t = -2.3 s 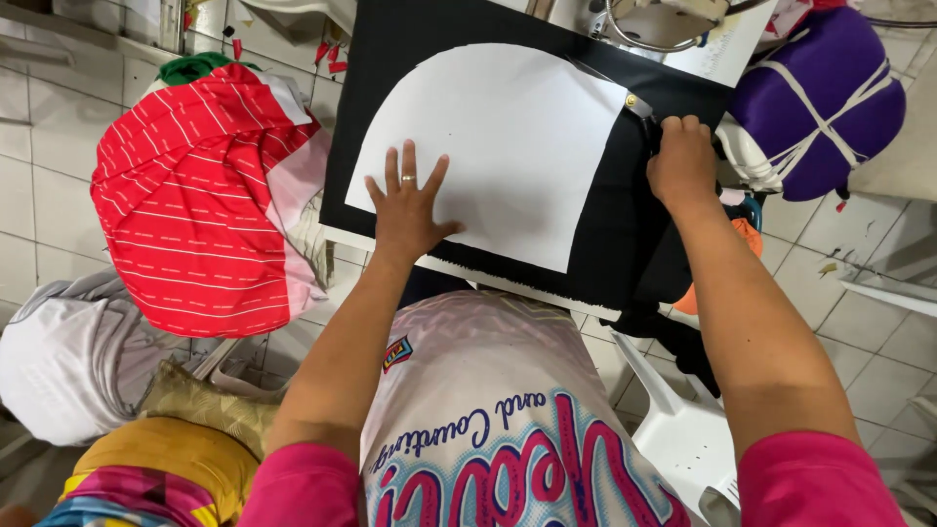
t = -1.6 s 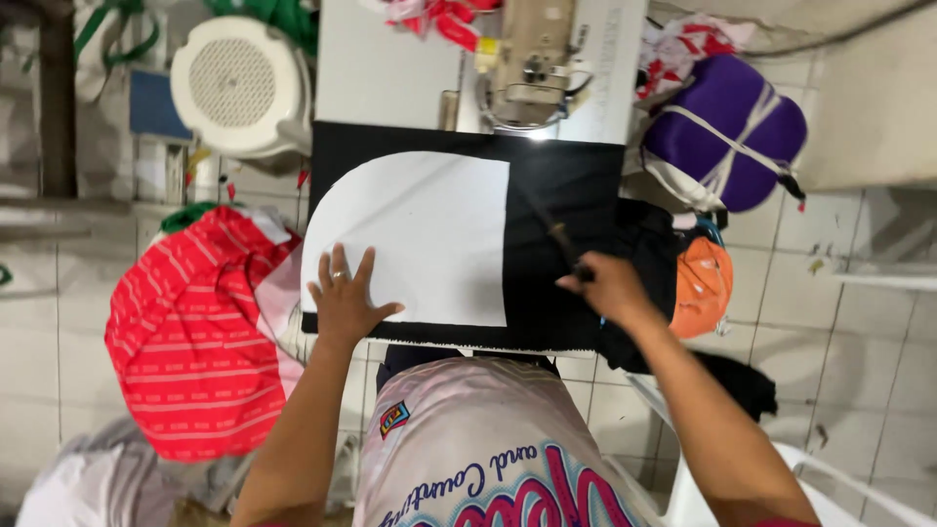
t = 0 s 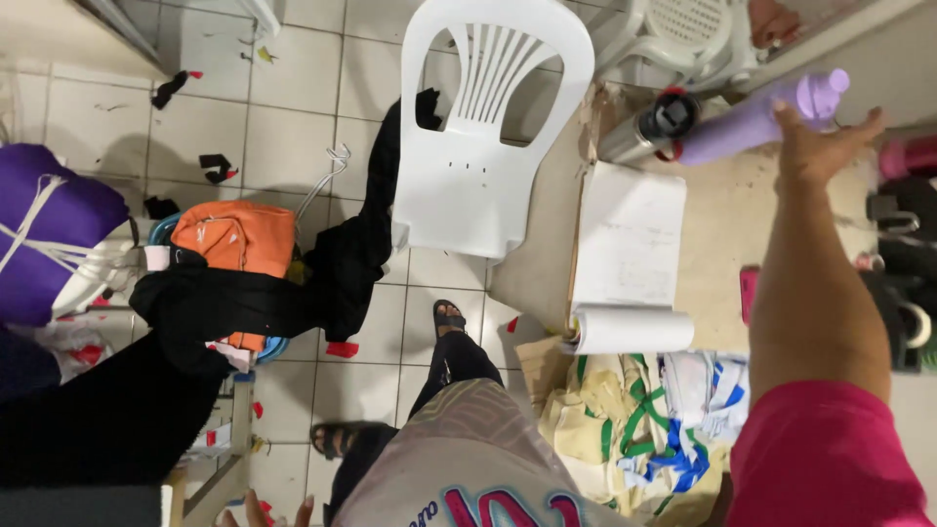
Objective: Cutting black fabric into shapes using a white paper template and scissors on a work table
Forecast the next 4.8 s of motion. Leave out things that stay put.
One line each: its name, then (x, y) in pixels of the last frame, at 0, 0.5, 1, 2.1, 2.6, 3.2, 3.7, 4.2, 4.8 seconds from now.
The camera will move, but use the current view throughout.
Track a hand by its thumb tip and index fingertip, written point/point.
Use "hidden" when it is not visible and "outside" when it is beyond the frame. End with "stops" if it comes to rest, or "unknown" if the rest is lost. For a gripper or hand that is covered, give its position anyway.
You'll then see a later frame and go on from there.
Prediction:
lilac water bottle: (761, 120) hidden hidden outside stops

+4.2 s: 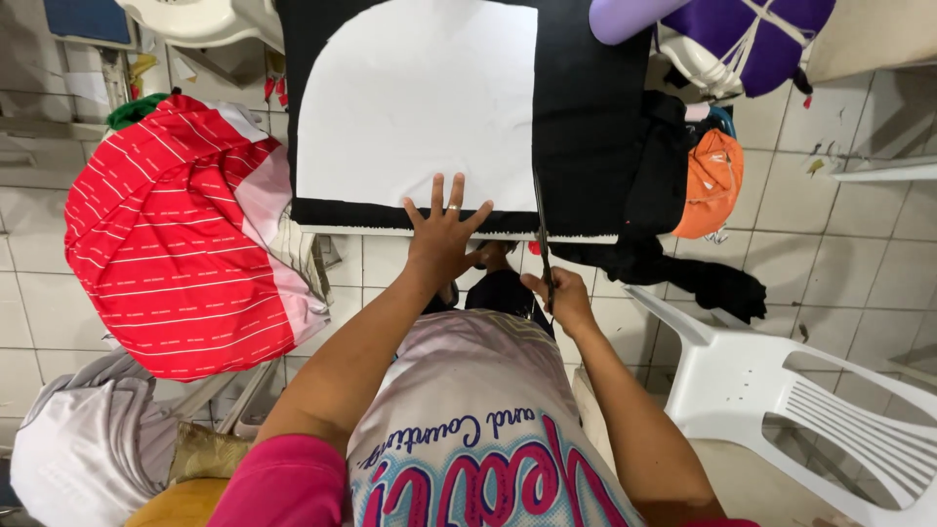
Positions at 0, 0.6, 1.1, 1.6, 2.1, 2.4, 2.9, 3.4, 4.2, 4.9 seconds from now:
black-handled scissors: (543, 242) (540, 160) (541, 112) (543, 63) (573, 182) (610, 235) (566, 216) (522, 218) (425, 204) (350, 195)
left hand: (486, 258)/(490, 204) (486, 255)/(490, 202) (488, 251)/(489, 198) (487, 253)/(486, 202) (499, 247)/(489, 203) (540, 270)/(522, 232) (543, 271)/(524, 231) (538, 268)/(518, 231) (528, 264)/(505, 228) (529, 253)/(516, 228)
right hand: (521, 277)/(541, 290) (515, 192)/(530, 219) (516, 140)/(533, 167) (517, 78)/(531, 117) (595, 211)/(608, 236) (647, 261)/(670, 261) (600, 254)/(617, 237) (542, 255)/(562, 240) (446, 241)/(474, 224) (362, 239)/(393, 219)

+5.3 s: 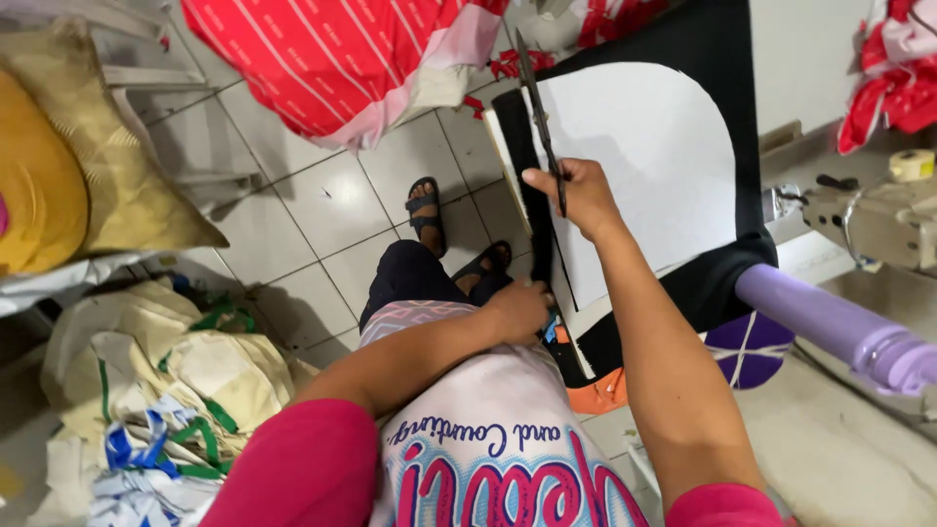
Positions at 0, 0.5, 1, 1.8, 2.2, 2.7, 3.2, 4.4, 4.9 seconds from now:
white curved template: (640, 173) (626, 180) (603, 181) (602, 187) (603, 198) stops
black-handled scissors: (539, 120) (638, 358) (646, 346) (649, 319) (659, 302) (675, 279) (697, 254) (684, 169) (680, 149)
curved black fabric offcut: hidden (760, 105) (783, 153) (783, 149) (782, 172) (771, 186) (766, 176) (740, 145) (740, 145)
left hand: (539, 339)/(537, 322) (611, 295)/(649, 242) (544, 282)/(594, 235) (599, 296)/(646, 247) (589, 305)/(638, 262) (567, 314)/(618, 275) (587, 285)/(632, 234) (575, 283)/(622, 238) (574, 283)/(623, 236)
right hand: (525, 181)/(552, 199) (631, 396)/(619, 404) (640, 368)/(619, 380) (622, 348)/(627, 365) (633, 333)/(637, 351) (658, 313)/(665, 329) (683, 297)/(701, 306) (694, 221)/(714, 217) (686, 200)/(712, 197)

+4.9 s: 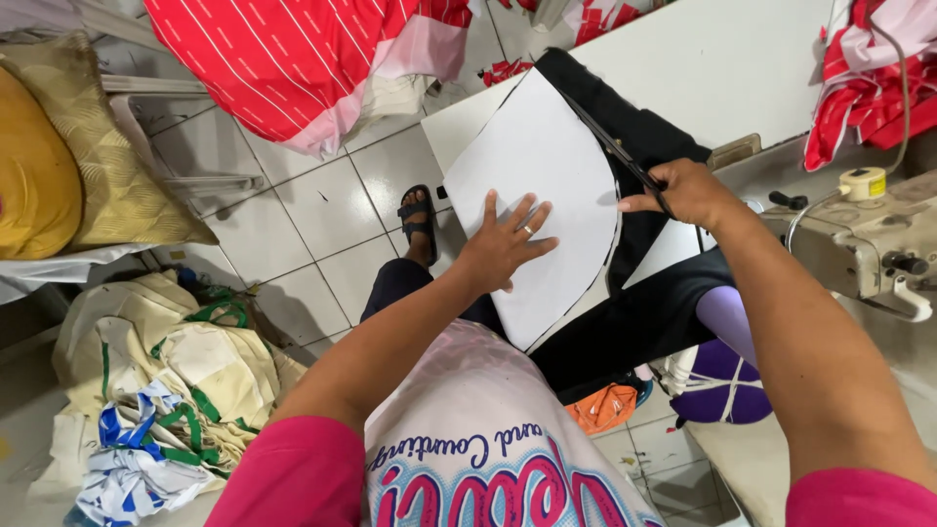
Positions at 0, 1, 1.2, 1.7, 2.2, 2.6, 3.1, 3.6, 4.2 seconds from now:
white curved template: (534, 202) (531, 188) (502, 167) outside outside outside stops
black-handled scissors: (621, 154) (665, 98) (643, 171) (487, 366) (683, 137) (772, 87) (767, 80) stops
lilac water bottle: (735, 322) (735, 322) (735, 322) (735, 322) (735, 322) (735, 322) (735, 322) (669, 356) (571, 233)
long black fabric: (630, 325) (630, 325) (630, 325) (630, 325) (630, 325) (630, 325) (630, 325) (643, 325) (649, 263)
curved black fabric offcut: (644, 143) (644, 143) (641, 127) (484, 300) hidden hidden hidden hidden hidden
left hand: (504, 288)/(553, 242) (514, 265)/(544, 220) (498, 197)/(505, 174) outside (286, 25)/outside (386, 152)/(384, 107) (708, 268)/(726, 241) (697, 267)/(702, 255) (641, 96)/(637, 79)
right hand: (620, 206)/(651, 205) (639, 170)/(657, 154) (620, 217)/(641, 205) (474, 411)/(480, 399) (635, 147)/(640, 181) (739, 102)/(773, 106) (626, 359)/(651, 381) (710, 341)/(749, 356) (606, 214)/(653, 222)

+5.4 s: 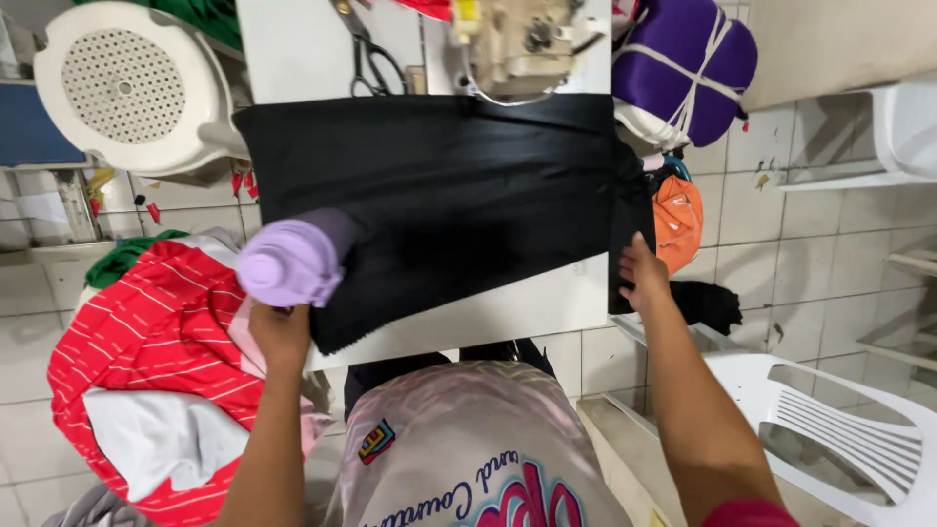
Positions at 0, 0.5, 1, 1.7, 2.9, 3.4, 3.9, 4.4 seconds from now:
lilac water bottle: (297, 258) (297, 258) (297, 258) (297, 258) (297, 258) (297, 258) (411, 241) (657, 111)
long black fabric: (454, 205) (466, 209) (447, 227) (448, 228) (447, 220) (449, 212) stops
left hand: (304, 289)/(287, 299) (299, 319)/(285, 331) (292, 353)/(279, 351) (541, 333)/(542, 296) (593, 172)/(589, 119) (429, 335)/(413, 316) (380, 357)/(363, 319) (379, 361)/(362, 342)
right hand: (635, 230)/(624, 247) (621, 262)/(631, 270) (614, 320)/(613, 310) (624, 146)/(620, 147) (604, 287)/(602, 292) (507, 296)/(535, 241) (380, 280)/(392, 244) (603, 122)/(655, 115)

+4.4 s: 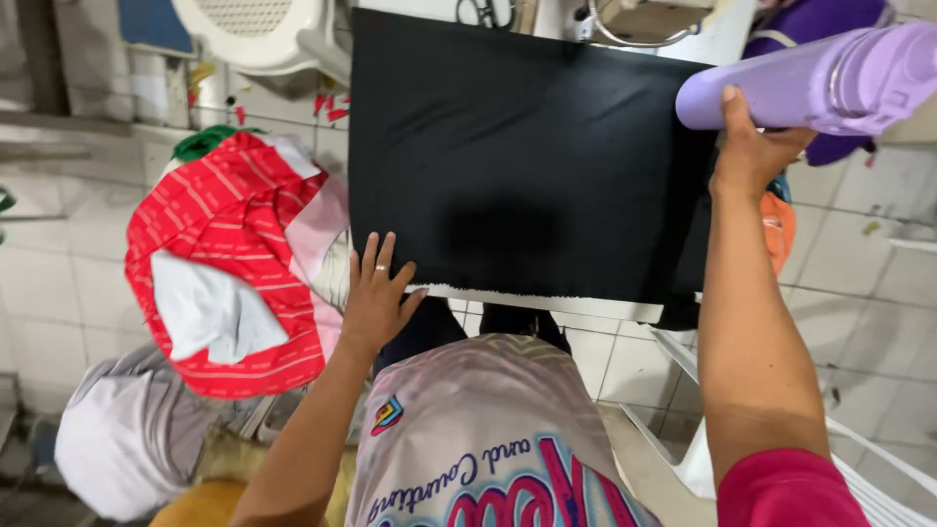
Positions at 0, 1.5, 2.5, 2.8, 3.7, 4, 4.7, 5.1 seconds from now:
white curved template: (212, 307) (237, 297) (152, 388) (326, 363) (477, 149) (480, 155) (496, 165) (500, 171)
lilac water bottle: (805, 85) (762, 90) stops
left hand: (424, 289)/(413, 267) (176, 350)/(185, 349) (32, 438)/(41, 416) (207, 395)/(214, 388) (379, 239)/(359, 242) (371, 244)/(366, 251) (370, 245)/(362, 236) (369, 244)/(359, 233)
right hand: (733, 89)/(799, 93) (431, 346)/(444, 327) (120, 411)/(129, 394) (347, 382)/(341, 362) (576, 212)/(600, 212) (583, 212)/(593, 213) (586, 247)/(604, 233) (581, 260)/(599, 247)

